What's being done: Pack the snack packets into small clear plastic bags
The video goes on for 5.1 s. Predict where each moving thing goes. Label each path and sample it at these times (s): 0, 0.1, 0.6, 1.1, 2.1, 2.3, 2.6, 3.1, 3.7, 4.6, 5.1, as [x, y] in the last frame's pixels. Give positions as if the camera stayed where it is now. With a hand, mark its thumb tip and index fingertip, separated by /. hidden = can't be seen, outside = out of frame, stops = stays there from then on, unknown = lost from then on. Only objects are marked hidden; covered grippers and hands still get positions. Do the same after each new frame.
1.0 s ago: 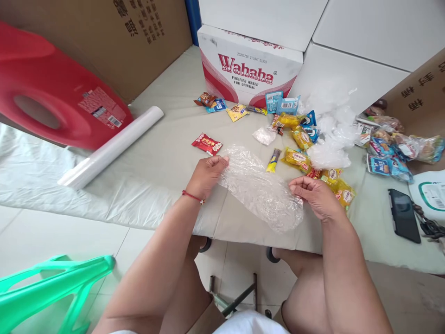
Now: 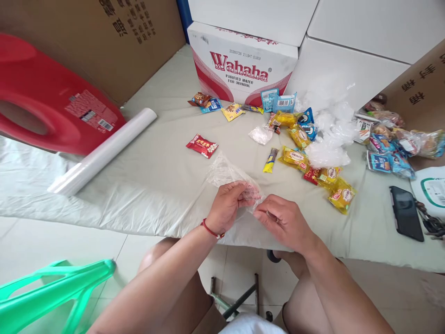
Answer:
clear plastic film sheet: [236, 181] [245, 190] [244, 186] [258, 198] [242, 205] [249, 207] [247, 207] [255, 204] [255, 185] [259, 202] [252, 197]
left hand: [252, 183]/[254, 190] [254, 185]/[258, 191] [259, 190]/[267, 196] [244, 187]/[252, 189] [233, 188]/[230, 192] [239, 188]/[237, 188] [245, 189]/[238, 176] [244, 174]/[238, 197] [219, 170]/[215, 187] [242, 197]/[240, 172] [223, 177]/[223, 184]
right hand: [259, 210]/[257, 218] [267, 199]/[267, 211] [261, 192]/[262, 189] [270, 182]/[269, 185] [256, 197]/[253, 193] [264, 189]/[262, 195] [257, 196]/[256, 196] [275, 186]/[274, 188] [289, 172]/[292, 178] [275, 178]/[276, 181] [272, 178]/[271, 180]

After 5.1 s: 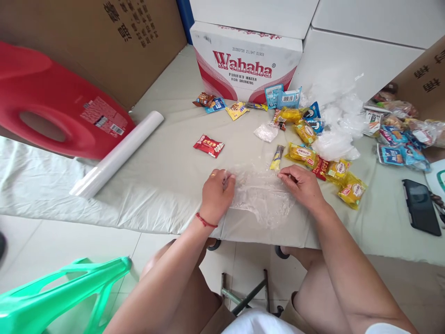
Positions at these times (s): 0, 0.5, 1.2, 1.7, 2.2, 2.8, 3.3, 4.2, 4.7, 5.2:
clear plastic film sheet: [261, 195] [262, 204] [267, 200] [269, 202] [279, 203] [268, 190] [264, 192] [259, 194] [249, 181] [261, 173]
left hand: [231, 176]/[231, 183] [225, 186]/[236, 180] [235, 181]/[247, 173] [254, 190]/[251, 174] [248, 182]/[246, 172] [237, 173]/[231, 160] [235, 179]/[229, 164] [241, 182]/[233, 164] [221, 168]/[219, 159] [236, 170]/[244, 170]
right hand: [280, 175]/[279, 177] [266, 177]/[265, 181] [270, 171]/[268, 175] [280, 193]/[278, 185] [297, 166]/[296, 167] [253, 278]/[242, 263] [310, 268]/[281, 253] [262, 151]/[263, 154] [259, 154]/[254, 156] [206, 228]/[205, 208]

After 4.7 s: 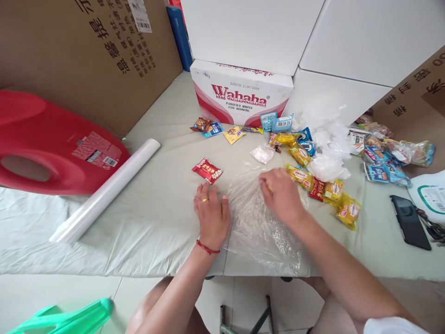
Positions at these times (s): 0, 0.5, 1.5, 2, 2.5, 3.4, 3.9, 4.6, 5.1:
clear plastic film sheet: [260, 225] [274, 221] [267, 216] stops
dark blue snack packet: [307, 148] [307, 148] [307, 147] [307, 147] [327, 130] [249, 196] [249, 202] [251, 206] [251, 206]
dark blue snack packet: [304, 135] [304, 135] [304, 135] [304, 135] [304, 135] [304, 135] [304, 135] [301, 132] [257, 188]
crumpled white plastic wad: [327, 167] [327, 167] [327, 167] [327, 167] [327, 167] [327, 167] [327, 167] [327, 167] [334, 197]
left hand: [223, 196]/[220, 186] [240, 201]/[247, 200] [246, 194]/[238, 178] [245, 194]/[240, 178] [243, 192]/[240, 179] [236, 186]/[238, 179] [236, 186]/[236, 179] [240, 187]/[239, 178] [226, 179]/[231, 172]
right hand: [261, 182]/[256, 182] [210, 265]/[207, 241] [306, 153]/[306, 152] [308, 154]/[307, 143] [320, 144]/[325, 127] [254, 202]/[250, 193] [252, 210]/[244, 195] [305, 134]/[307, 130] [272, 191]/[268, 191]

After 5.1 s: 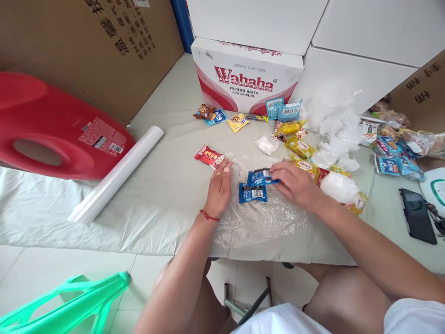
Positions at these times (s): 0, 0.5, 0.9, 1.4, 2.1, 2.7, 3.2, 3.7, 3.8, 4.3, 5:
clear plastic film sheet: [261, 209] [261, 209] [261, 209] [255, 210] [254, 209] [249, 195] [249, 189] [250, 193] [250, 191] [252, 193] [264, 195]
dark blue snack packet: [260, 177] [253, 190] [252, 189] [250, 193] [254, 193] [248, 197] [249, 195] [247, 199] [247, 199] [251, 203] [259, 205]
crumpled white plastic wad: [339, 187] [329, 198] stops
left hand: [229, 167]/[234, 161] [249, 182]/[239, 165] [248, 191]/[247, 187] [247, 204]/[257, 186] [261, 200]/[264, 191] [239, 178]/[257, 182] [239, 211]/[236, 188] [226, 187]/[224, 200] [225, 181]/[220, 196] [242, 198]/[250, 197] [254, 201]/[261, 194]
right hand: [275, 180]/[271, 180] [275, 212]/[266, 209] [262, 244]/[257, 234] [258, 234]/[248, 234] [261, 234]/[250, 232] [254, 181]/[250, 183] [253, 182]/[250, 185] [253, 187]/[254, 191] [252, 187]/[253, 191] [250, 190]/[251, 194] [279, 222]/[280, 212]

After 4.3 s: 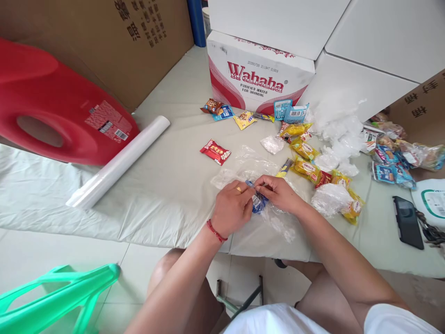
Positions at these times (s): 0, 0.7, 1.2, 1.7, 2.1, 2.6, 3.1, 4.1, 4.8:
clear plastic film sheet: [259, 190] [269, 193] [278, 200] [279, 201] [258, 192] [256, 191] [255, 191] [265, 197] [274, 209]
dark blue snack packet: [257, 199] [264, 203] [266, 202] [265, 202] [254, 195] [256, 197] [257, 193] [263, 196] [265, 196]
left hand: [248, 195]/[256, 194] [258, 199]/[266, 193] [260, 197]/[266, 193] [259, 196]/[266, 194] [259, 196]/[253, 183] [242, 166]/[232, 159] [244, 173]/[241, 178] [259, 192]/[249, 185] [270, 202]/[264, 194]
right hand: [256, 188]/[256, 191] [282, 221]/[283, 211] [296, 178]/[296, 178] [283, 177]/[289, 178] [265, 213]/[261, 214] [264, 218]/[258, 215] [259, 222]/[253, 212] [260, 222]/[255, 225] [281, 210]/[282, 212]

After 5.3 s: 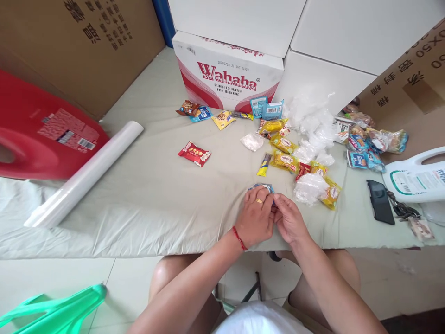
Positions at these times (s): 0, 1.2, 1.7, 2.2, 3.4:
clear plastic film sheet: [264, 191] hidden [354, 157] [354, 140] [351, 146]
dark blue snack packet: [263, 188] hidden [354, 157] [354, 140] [351, 146]
left hand: [268, 215]/[277, 199] [280, 194]/[276, 190] [281, 198]/[279, 194] [280, 199]/[278, 197] [275, 200]/[276, 203]

